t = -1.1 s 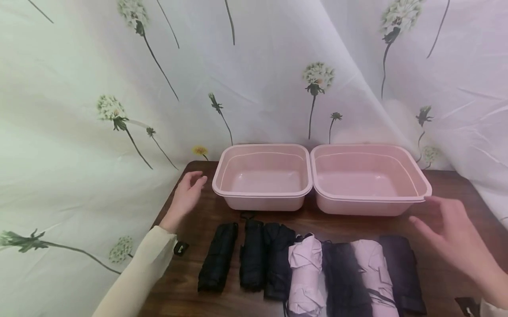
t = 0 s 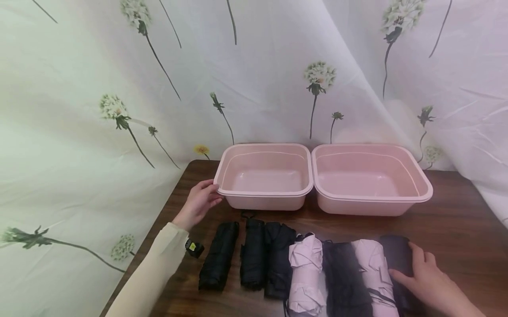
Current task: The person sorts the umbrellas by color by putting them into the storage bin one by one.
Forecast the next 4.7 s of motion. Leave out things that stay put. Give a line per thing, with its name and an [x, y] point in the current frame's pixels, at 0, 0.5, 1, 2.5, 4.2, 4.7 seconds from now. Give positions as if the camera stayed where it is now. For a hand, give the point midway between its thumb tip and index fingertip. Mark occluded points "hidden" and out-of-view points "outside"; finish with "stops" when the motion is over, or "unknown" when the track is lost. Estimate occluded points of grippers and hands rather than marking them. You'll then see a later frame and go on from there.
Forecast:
small black folded umbrella: [401, 271] [400, 270] [401, 266] [412, 253] hidden [358, 166]
right hand: [389, 256] [389, 253] [388, 256] [403, 242] unknown

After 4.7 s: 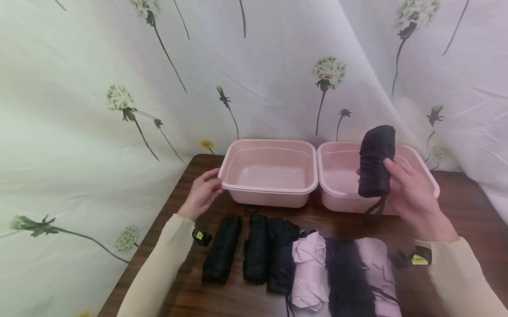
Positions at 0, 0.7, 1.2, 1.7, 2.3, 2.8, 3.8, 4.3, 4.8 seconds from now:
small black folded umbrella: [376, 162] [340, 155] [321, 153] [313, 156] [277, 177] stops
right hand: [369, 157] [335, 149] [312, 149] [305, 151] [317, 146] [335, 147] [369, 180] [369, 222] [368, 249]

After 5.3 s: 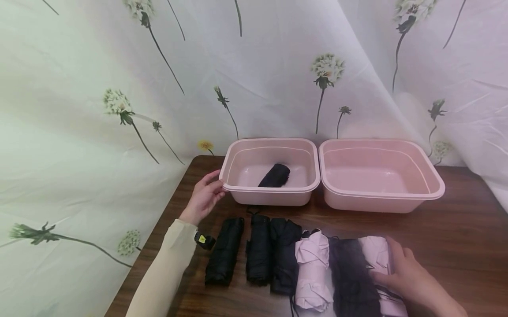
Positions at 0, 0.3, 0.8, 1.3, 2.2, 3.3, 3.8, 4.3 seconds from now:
pink folded umbrella: [383, 275] [382, 275] [388, 271] [388, 270] [390, 270] [391, 259] [390, 246] [392, 230]
right hand: [368, 253] [369, 253] [372, 248] [375, 251] [376, 251] [374, 242] [377, 234] [382, 220]

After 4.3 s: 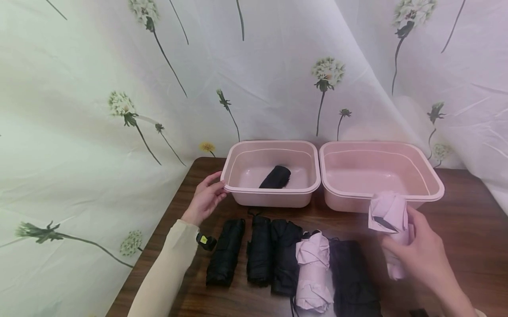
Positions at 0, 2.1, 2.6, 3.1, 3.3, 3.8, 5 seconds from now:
pink folded umbrella: [391, 231] [393, 165] [376, 160] [370, 157] [368, 157] [367, 156] [338, 175]
right hand: [382, 221] [377, 160] [363, 158] [358, 155] [356, 155] [355, 154] [372, 157]

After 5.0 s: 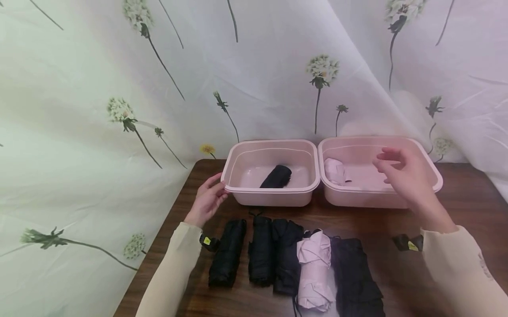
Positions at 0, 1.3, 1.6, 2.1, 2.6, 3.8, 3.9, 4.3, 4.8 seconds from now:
black umbrella in drawstring sleeve: [357, 277] [357, 277] [354, 277] [353, 276] [353, 276] [354, 274] [354, 273] [356, 266] [360, 241]
right hand: [369, 154] [339, 240] [334, 249] [330, 258] [331, 257] [334, 252] [335, 251] [338, 241] [343, 214]

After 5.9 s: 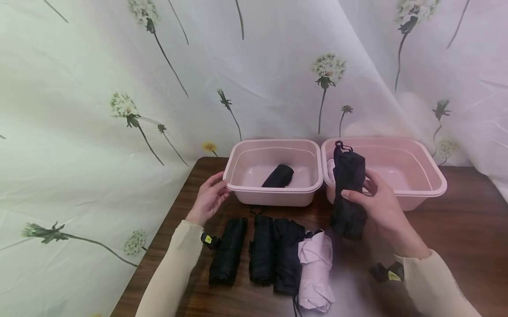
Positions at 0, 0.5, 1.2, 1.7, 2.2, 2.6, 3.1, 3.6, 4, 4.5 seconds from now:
black umbrella in drawstring sleeve: [348, 193] [339, 180] [326, 165] [322, 159] [315, 150] [311, 150] [303, 163] [291, 173] stops
right hand: [339, 176] [329, 166] [315, 152] [311, 150] [307, 143] [304, 143] [307, 148] [313, 154] [318, 160] [315, 190]

